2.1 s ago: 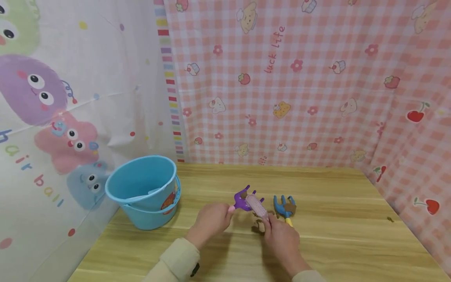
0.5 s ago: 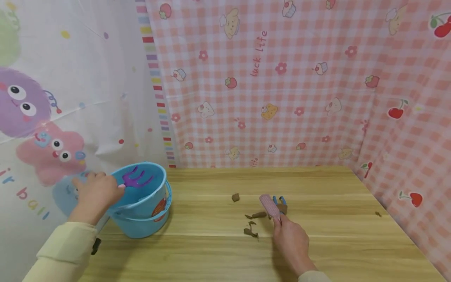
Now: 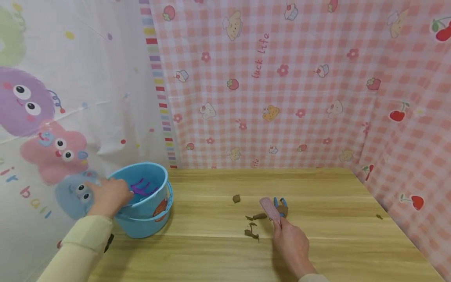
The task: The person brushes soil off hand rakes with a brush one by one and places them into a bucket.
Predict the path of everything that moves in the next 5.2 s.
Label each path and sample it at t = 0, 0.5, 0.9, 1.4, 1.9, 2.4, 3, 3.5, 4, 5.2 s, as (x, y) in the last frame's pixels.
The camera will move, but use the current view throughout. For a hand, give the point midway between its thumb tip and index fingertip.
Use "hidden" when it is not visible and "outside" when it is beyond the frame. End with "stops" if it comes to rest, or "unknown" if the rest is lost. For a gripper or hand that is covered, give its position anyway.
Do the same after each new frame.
blue hand rake with yellow handle: (283, 211) (283, 211) (283, 211) (283, 211) (283, 211) (283, 211) (283, 211) (281, 218) (268, 212) (222, 214)
pink brush: (273, 214) (272, 214) (271, 214) (274, 210) (284, 206) (295, 207) (308, 207) (310, 208) (306, 206) (250, 218)
left hand: (130, 193) (133, 193) (133, 188) (168, 177) (212, 203) (246, 221) (275, 223) (279, 232) (263, 218) (225, 222)
right hand: (274, 217) (273, 218) (273, 216) (274, 214) (284, 211) (295, 211) (307, 213) (309, 213) (305, 211) (252, 222)

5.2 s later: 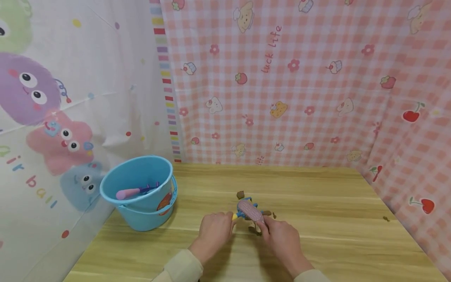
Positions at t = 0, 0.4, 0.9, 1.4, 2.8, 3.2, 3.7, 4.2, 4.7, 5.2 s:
pink brush: (255, 215) (260, 215) (261, 216) (258, 217) (264, 217) (265, 216) (278, 214) (265, 215) (274, 206) (260, 212)
right hand: (257, 219) (261, 220) (263, 219) (257, 219) (264, 217) (265, 218) (274, 216) (268, 221) (272, 211) (260, 214)

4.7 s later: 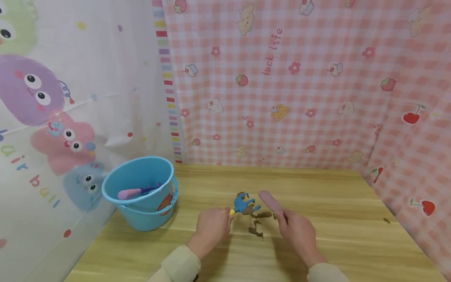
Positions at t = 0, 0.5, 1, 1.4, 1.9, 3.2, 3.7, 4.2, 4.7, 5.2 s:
pink brush: (275, 207) (261, 212) (264, 212) (265, 212) (272, 208) (272, 211) (268, 212) (256, 215) stops
right hand: (273, 212) (261, 215) (265, 217) (266, 216) (271, 211) (271, 215) (267, 216) (257, 220) stops

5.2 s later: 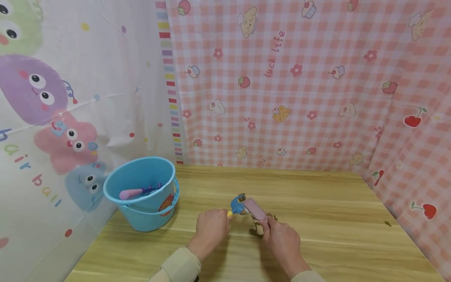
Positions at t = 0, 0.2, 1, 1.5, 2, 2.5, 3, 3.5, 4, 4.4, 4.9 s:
pink brush: (259, 214) (260, 214) (272, 211) (255, 214) (257, 214) (270, 207) (261, 212) (258, 210) (262, 212) (251, 213) (257, 213)
right hand: (261, 219) (262, 218) (270, 216) (257, 221) (259, 220) (270, 214) (263, 218) (259, 213) (263, 215) (254, 218) (259, 217)

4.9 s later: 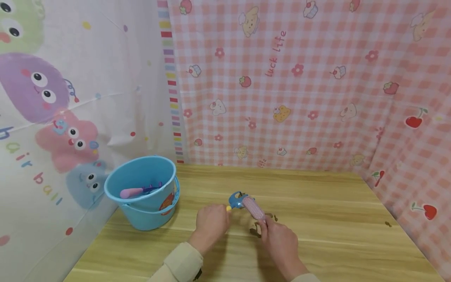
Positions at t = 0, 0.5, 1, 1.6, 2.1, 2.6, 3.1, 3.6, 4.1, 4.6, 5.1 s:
blue hand rake with yellow handle: (230, 207) (231, 206) (232, 206) (234, 206) (231, 204) (233, 206) (237, 211) (237, 212) (239, 211) (238, 212) (235, 212)
pink brush: (257, 212) (263, 205) (257, 210) (254, 207) (260, 207) (264, 204) (258, 209) (266, 206) (263, 207) (256, 208) (267, 211)
left hand: (225, 213) (225, 211) (227, 212) (228, 212) (227, 208) (227, 211) (230, 214) (231, 216) (235, 212) (234, 212) (231, 212)
right hand: (259, 217) (263, 211) (260, 214) (258, 211) (262, 211) (265, 208) (260, 211) (267, 210) (264, 209) (259, 211) (268, 215)

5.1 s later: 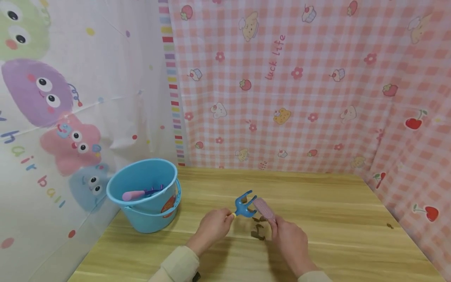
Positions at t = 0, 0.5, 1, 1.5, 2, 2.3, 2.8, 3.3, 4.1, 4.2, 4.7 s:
blue hand rake with yellow handle: (236, 214) (239, 216) (233, 215) (238, 216) (209, 187) (183, 173) (142, 177) (142, 185) (152, 186) stops
pink brush: (268, 213) (254, 215) (273, 210) (268, 211) (286, 209) (287, 210) (288, 212) (287, 213) (286, 213) (286, 212) (293, 212)
left hand: (231, 214) (233, 221) (228, 221) (231, 219) (205, 193) (180, 178) (139, 182) (139, 186) (145, 181) (147, 181) (148, 176)
right hand: (269, 217) (258, 222) (272, 217) (271, 219) (287, 215) (288, 216) (289, 217) (288, 218) (286, 219) (286, 219) (293, 219)

